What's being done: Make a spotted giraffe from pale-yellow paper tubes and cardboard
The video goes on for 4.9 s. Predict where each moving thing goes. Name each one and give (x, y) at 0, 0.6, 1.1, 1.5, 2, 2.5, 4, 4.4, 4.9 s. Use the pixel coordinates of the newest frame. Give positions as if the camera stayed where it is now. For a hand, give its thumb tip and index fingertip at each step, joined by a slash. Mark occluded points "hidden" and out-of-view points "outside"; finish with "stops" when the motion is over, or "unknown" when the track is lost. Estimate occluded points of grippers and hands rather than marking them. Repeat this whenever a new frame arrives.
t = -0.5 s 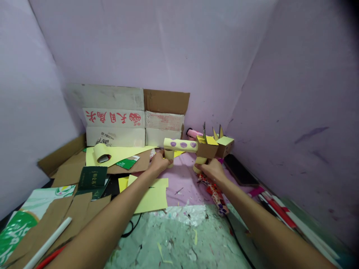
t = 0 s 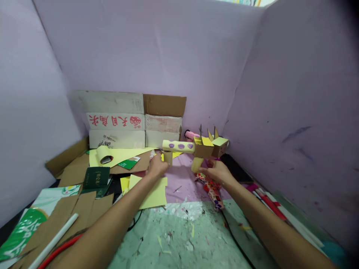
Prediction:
thin black cord: (135, 220) (135, 220) (135, 220) (135, 220) (118, 225) (170, 247) (182, 262) (144, 239) (177, 223)
red and yellow handled scissors: (62, 249) (62, 249) (62, 249) (75, 268) (59, 266) outside outside stops
left hand: (169, 161)/(166, 156) outside (108, 225)/(109, 224) (98, 232)/(102, 228) (80, 231)/(84, 226) (85, 227)/(93, 214) (156, 229)/(157, 237) (132, 213)/(132, 225) (175, 254)/(168, 256)
right hand: (199, 169)/(201, 167) outside unknown

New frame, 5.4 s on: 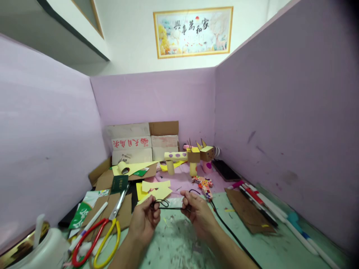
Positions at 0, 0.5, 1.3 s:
thin black cord: (168, 206) (165, 223) (174, 209)
left hand: (154, 197)/(153, 201) (148, 193)/(142, 197) (168, 206)/(166, 198)
right hand: (186, 191)/(182, 193) (190, 183)/(190, 192) (173, 203)/(174, 212)

